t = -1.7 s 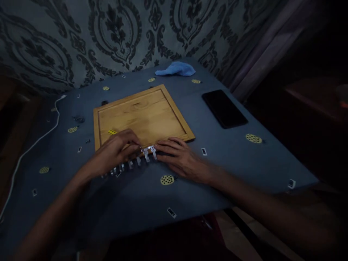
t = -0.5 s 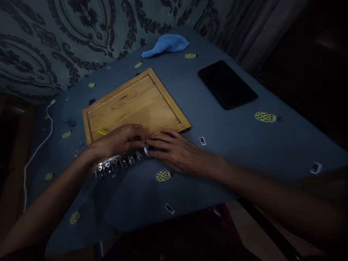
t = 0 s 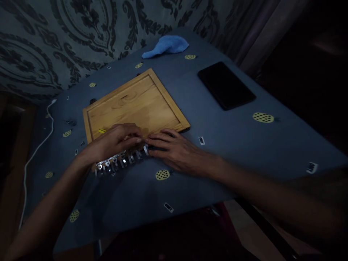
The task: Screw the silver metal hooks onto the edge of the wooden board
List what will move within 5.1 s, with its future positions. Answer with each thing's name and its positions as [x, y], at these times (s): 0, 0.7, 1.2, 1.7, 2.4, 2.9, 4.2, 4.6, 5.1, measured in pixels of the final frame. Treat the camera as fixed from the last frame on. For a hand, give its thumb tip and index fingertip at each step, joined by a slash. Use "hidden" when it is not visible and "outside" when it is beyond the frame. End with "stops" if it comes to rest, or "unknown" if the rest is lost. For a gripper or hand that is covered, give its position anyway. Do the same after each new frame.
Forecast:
yellow and black screwdriver: [105, 131] [105, 131] [105, 131] [105, 131] [113, 134] hidden [124, 137] [128, 140] [130, 140]
left hand: [144, 139]/[142, 143] [135, 153]/[141, 142] [137, 152]/[140, 138] [128, 146]/[130, 134] [109, 125]/[98, 121] unknown

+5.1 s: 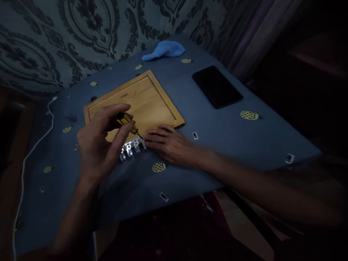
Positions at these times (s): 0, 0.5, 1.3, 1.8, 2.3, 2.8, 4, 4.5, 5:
yellow and black screwdriver: [130, 126] [126, 128] [132, 130] [130, 135] [118, 138] [109, 135] [129, 143] [130, 142] [129, 133]
left hand: [132, 124]/[132, 106] [137, 125]/[138, 112] [135, 127]/[139, 110] [138, 123]/[138, 110] [132, 126]/[131, 112] [132, 127]/[132, 113] [132, 128]/[135, 112] [133, 128]/[133, 111] [132, 126]/[129, 105]

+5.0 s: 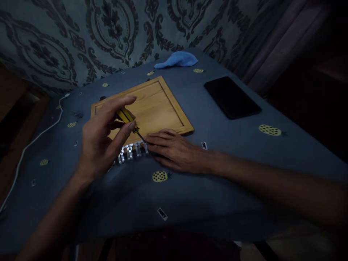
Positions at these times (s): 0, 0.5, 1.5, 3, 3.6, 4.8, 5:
yellow and black screwdriver: [131, 123] [132, 123] [131, 126] [130, 121] [125, 122] [138, 126] [137, 127]
left hand: [136, 123]/[136, 99] [136, 122]/[138, 99] [138, 125]/[134, 101] [137, 123]/[141, 103] [134, 121]/[132, 100] [142, 130]/[131, 103] [143, 128]/[131, 105]

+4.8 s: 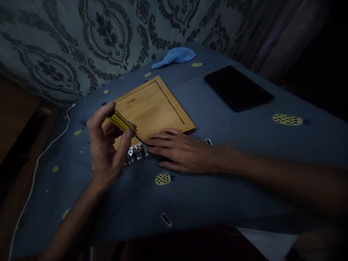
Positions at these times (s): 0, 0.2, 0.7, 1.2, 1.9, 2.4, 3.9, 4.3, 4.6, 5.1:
left hand: [134, 132]/[117, 106] [134, 130]/[116, 108] [130, 130]/[109, 106] [130, 130]/[114, 106] [131, 130]/[112, 106] [135, 124]/[122, 104] [130, 127]/[121, 104] [130, 128]/[120, 106] [126, 128]/[123, 105] [129, 127]/[119, 113]

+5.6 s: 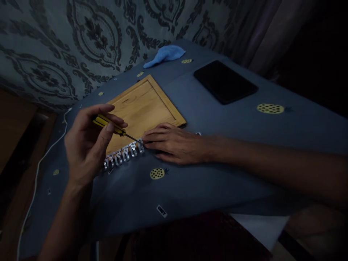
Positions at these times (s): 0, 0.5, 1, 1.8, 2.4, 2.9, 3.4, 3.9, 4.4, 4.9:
yellow and black screwdriver: [117, 130] [118, 130] [110, 139] [112, 132] [115, 128] [117, 129] [117, 129] stops
left hand: [118, 124]/[114, 106] [110, 90]/[116, 114] [102, 100]/[111, 116] [105, 97]/[111, 105] [106, 87]/[119, 104] [111, 100]/[111, 96] [108, 93]/[108, 96] [112, 90]/[116, 99] [102, 86]/[108, 97] [123, 99]/[124, 101]
right hand: [154, 155]/[143, 148] [153, 150]/[143, 147] [144, 115]/[139, 118] [147, 143]/[133, 140] [148, 144]/[131, 136] stops

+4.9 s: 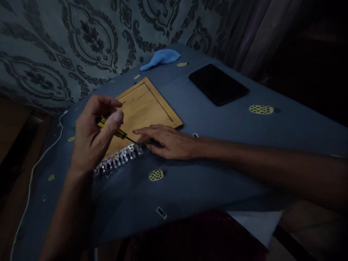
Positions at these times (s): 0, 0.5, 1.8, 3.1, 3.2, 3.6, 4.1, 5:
left hand: [121, 103]/[122, 105] [125, 134]/[116, 124] [117, 132]/[111, 119] [108, 90]/[114, 107] [107, 88]/[114, 105] [130, 106]/[127, 108] [120, 99]/[118, 101] [110, 90]/[120, 99]
right hand: [147, 145]/[129, 137] [148, 149]/[138, 150] stops

